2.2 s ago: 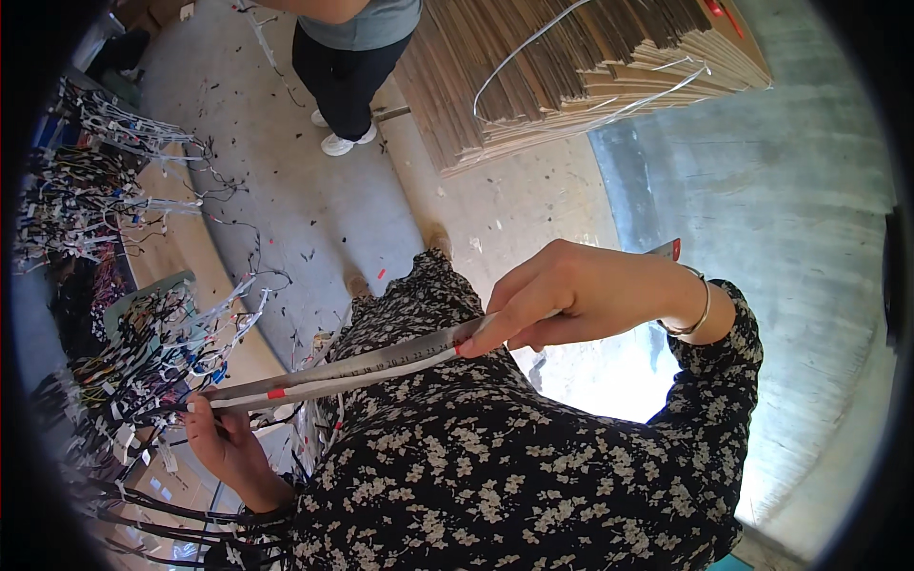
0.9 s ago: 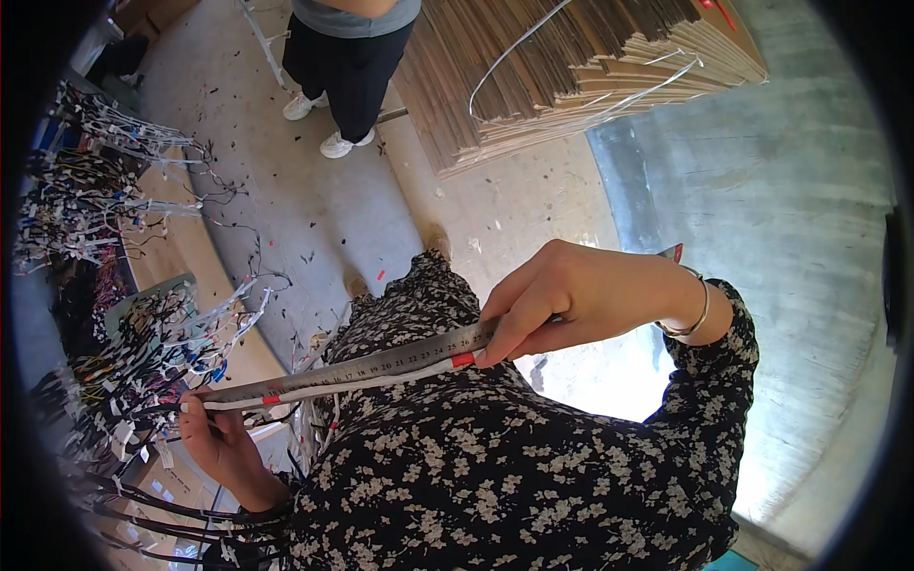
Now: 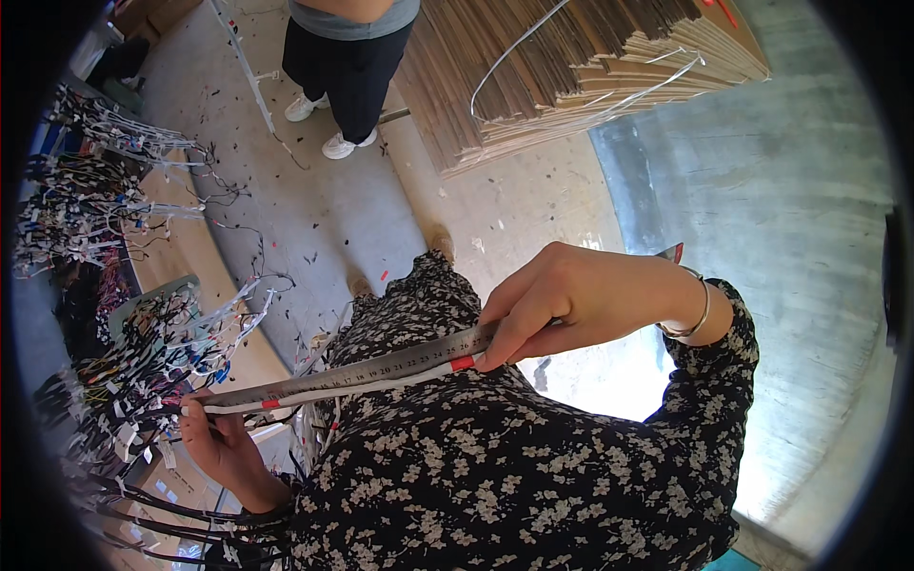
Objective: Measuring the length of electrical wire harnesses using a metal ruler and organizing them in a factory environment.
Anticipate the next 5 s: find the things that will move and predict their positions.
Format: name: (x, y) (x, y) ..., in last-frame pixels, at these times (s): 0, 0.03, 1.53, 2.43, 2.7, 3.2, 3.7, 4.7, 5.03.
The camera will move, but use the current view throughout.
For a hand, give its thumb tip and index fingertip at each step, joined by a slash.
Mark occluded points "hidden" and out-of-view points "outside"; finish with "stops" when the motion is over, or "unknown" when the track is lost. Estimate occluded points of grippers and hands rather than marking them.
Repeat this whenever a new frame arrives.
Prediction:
metal ruler: (450, 347) (450, 347) (452, 341) (447, 340) (441, 326) (436, 212) (200, 291) (330, 442) (319, 387)
black and white wire harness with red tape: (233, 408) (233, 408) (233, 404) (237, 401) (245, 391) (237, 342) (226, 324) (288, 434) (280, 404)
bunch of black wire harnesses: (169, 525) (169, 525) (168, 522) (162, 521) (166, 512) (173, 498) (178, 476) (189, 462) (194, 469)
left hand: (190, 406)/(205, 399) (190, 406)/(204, 398) (187, 398)/(204, 404) (194, 395)/(205, 394) (220, 374)/(230, 387) (222, 340)/(231, 325) (226, 343)/(226, 319) (299, 285)/(312, 271) (335, 335)/(349, 298)
right hand: (524, 365)/(490, 364) (524, 365)/(490, 363) (527, 360)/(494, 358) (532, 352)/(495, 354) (524, 334)/(491, 334) (480, 227)/(445, 207) (252, 303)/(217, 282) (335, 420)/(283, 426) (324, 326)/(305, 325)

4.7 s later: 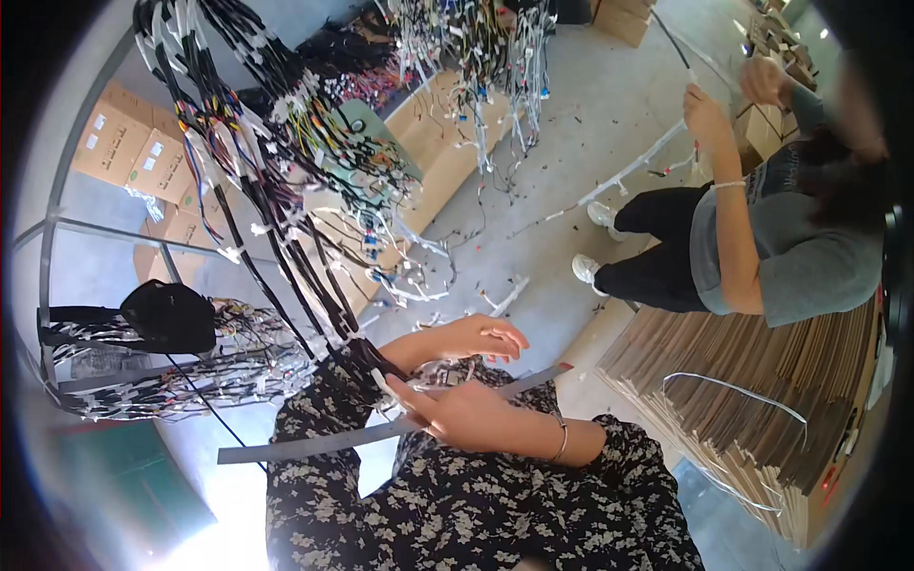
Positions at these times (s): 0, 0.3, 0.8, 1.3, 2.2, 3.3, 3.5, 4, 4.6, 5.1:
metal ruler: (403, 425) (445, 401) (432, 203) (459, 182) (508, 317) (534, 368) (485, 369) (578, 415) (569, 479) (585, 488)
black and white wire harness with red tape: (388, 385) (410, 369) (364, 416) (355, 414) (389, 377) (390, 357) (396, 363) (370, 393) (362, 389) (360, 390)
black and white wire harness with red tape: hidden hidden hidden (452, 206) (486, 341) (505, 334) (489, 330) (505, 398) (487, 390) (493, 402)
bunch of black wire harnesses: (293, 268) (292, 280) (244, 325) (240, 315) (309, 273) (280, 289) (278, 293) (261, 294) (270, 295) (271, 298)
left hand: (511, 347)/(521, 347) (496, 402)/(519, 392) (470, 411)/(489, 386) (457, 399)/(474, 380) (473, 363)/(498, 329) (486, 329)/(520, 304) (493, 338)/(534, 297) (504, 410)/(536, 380) (482, 388)/(503, 375) (479, 383)/(485, 392)
right hand: (423, 422)/(396, 380) (497, 389)/(493, 376) (419, 234)/(418, 228) (442, 212)/(450, 211) (500, 355)/(506, 337) (517, 404)/(519, 394) (478, 395)/(492, 381) (559, 467)/(559, 470) (580, 494)/(555, 499) (598, 496)/(575, 513)

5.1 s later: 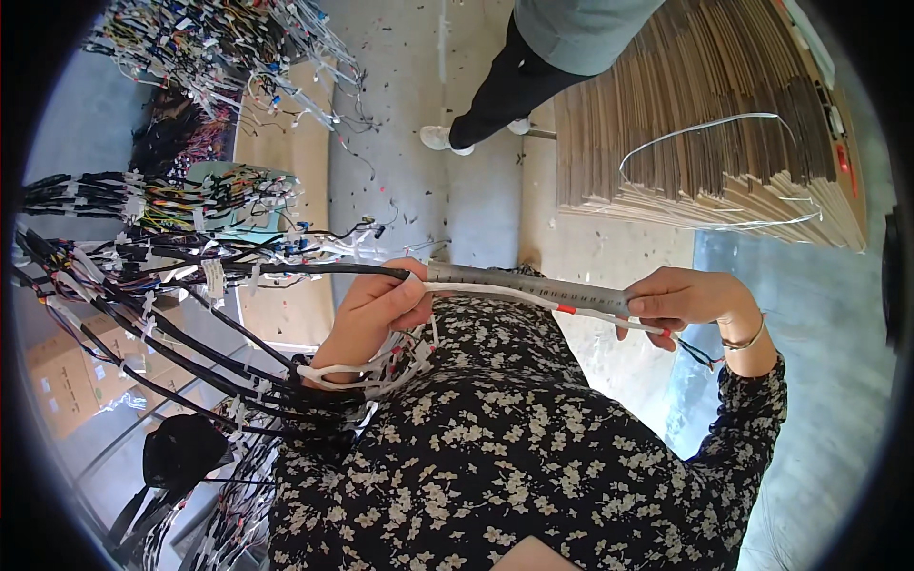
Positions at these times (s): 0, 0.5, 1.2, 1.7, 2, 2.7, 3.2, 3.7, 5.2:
metal ruler: (607, 301) (610, 312) (607, 306) (601, 301) (581, 291) (582, 295) (598, 306) (614, 323) (609, 323)
black and white wire harness with red tape: (317, 373) (311, 373) (310, 378) (320, 374) (320, 376) (312, 374) (316, 376) (293, 375) (299, 369)
black and white wire harness with red tape: (443, 287) (446, 302) (444, 309) (442, 297) (448, 294) (445, 308) (459, 316) (401, 319) (421, 316)
left hand: (412, 278)/(431, 284) (424, 300)/(439, 297) (427, 311)/(428, 308) (427, 294)/(430, 293) (433, 293)/(433, 294) (413, 293)/(429, 286) (425, 303)/(428, 313) (343, 296)/(345, 301) (322, 289)/(333, 288)
right hand: (630, 301)/(624, 336) (630, 313)/(627, 343) (621, 315)/(630, 336) (606, 327)/(611, 330) (522, 302)/(524, 309) (535, 315)/(538, 327) (551, 328)/(535, 330) (632, 342)/(605, 308) (647, 351)/(658, 340)

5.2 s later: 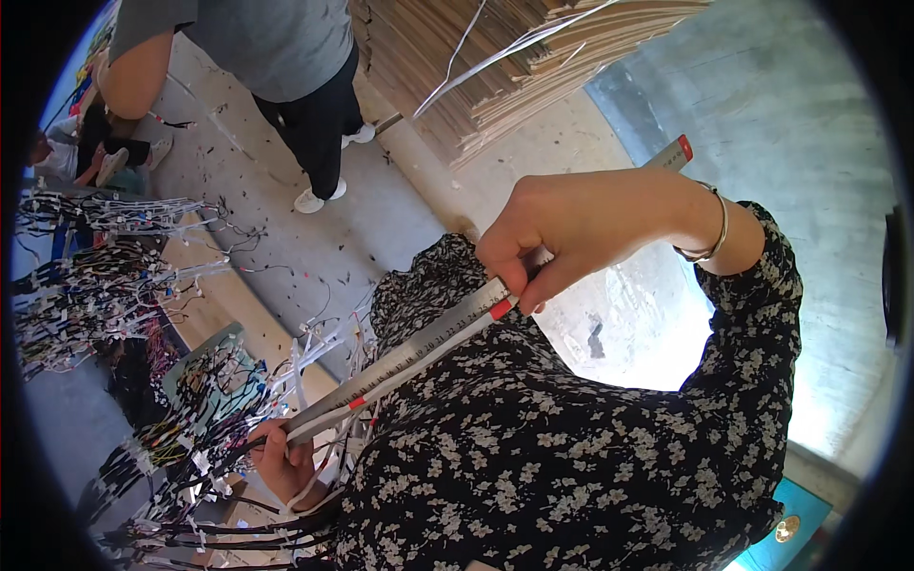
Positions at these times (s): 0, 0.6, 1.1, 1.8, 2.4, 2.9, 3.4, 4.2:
metal ruler: (488, 295) (490, 316) (496, 333) (490, 324) (477, 329) (488, 330) (453, 339) (437, 352)
black and white wire harness with red tape: (304, 430) (301, 435) (298, 442) (297, 441) (301, 441) (299, 440) (306, 429) (322, 426)
bunch of black wire harnesses: (214, 540) (218, 536) (219, 537) (220, 539) (226, 544) (225, 542) (218, 544) (233, 555)
left hand: (265, 436)/(274, 427) (265, 444)/(273, 436) (264, 446)/(268, 435) (264, 448)/(259, 438) (268, 450)/(272, 439) (267, 447)/(264, 439) (279, 429)/(282, 429) (300, 416)/(309, 419)
right hand: (534, 306)/(540, 284) (544, 323)/(545, 305) (556, 340)/(565, 318) (548, 332)/(553, 312) (491, 350)/(506, 332) (500, 351)/(530, 331) (432, 385)/(460, 365) (452, 365)/(458, 375)

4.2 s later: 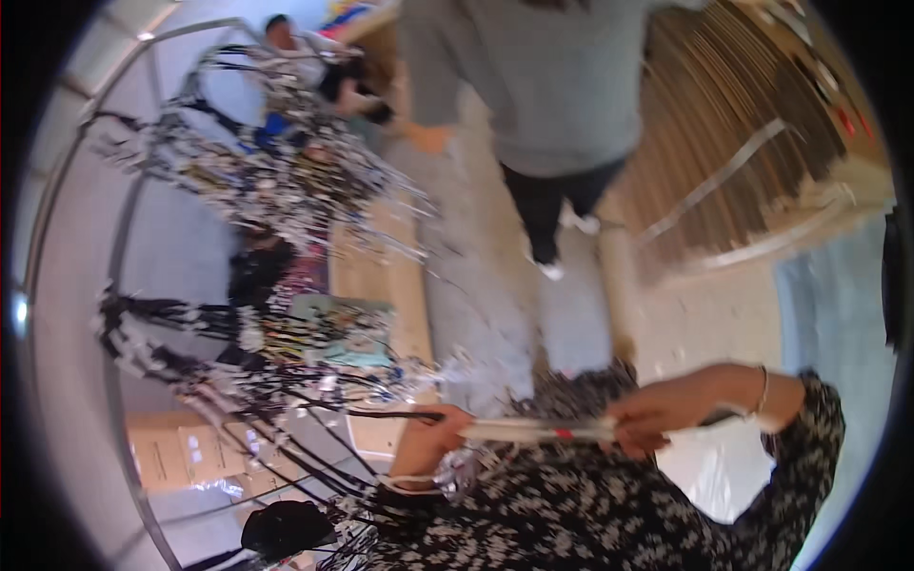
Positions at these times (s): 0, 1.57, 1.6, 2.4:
metal ruler: (607, 427) (638, 404) (638, 404) (653, 421)
left hand: (458, 414)/(461, 420) (452, 415)/(452, 416) (452, 414)/(452, 416) (400, 410)/(402, 408)
right hand: (616, 439)/(610, 450) (651, 420)/(654, 419) (652, 419)/(655, 419) (672, 432)/(675, 438)

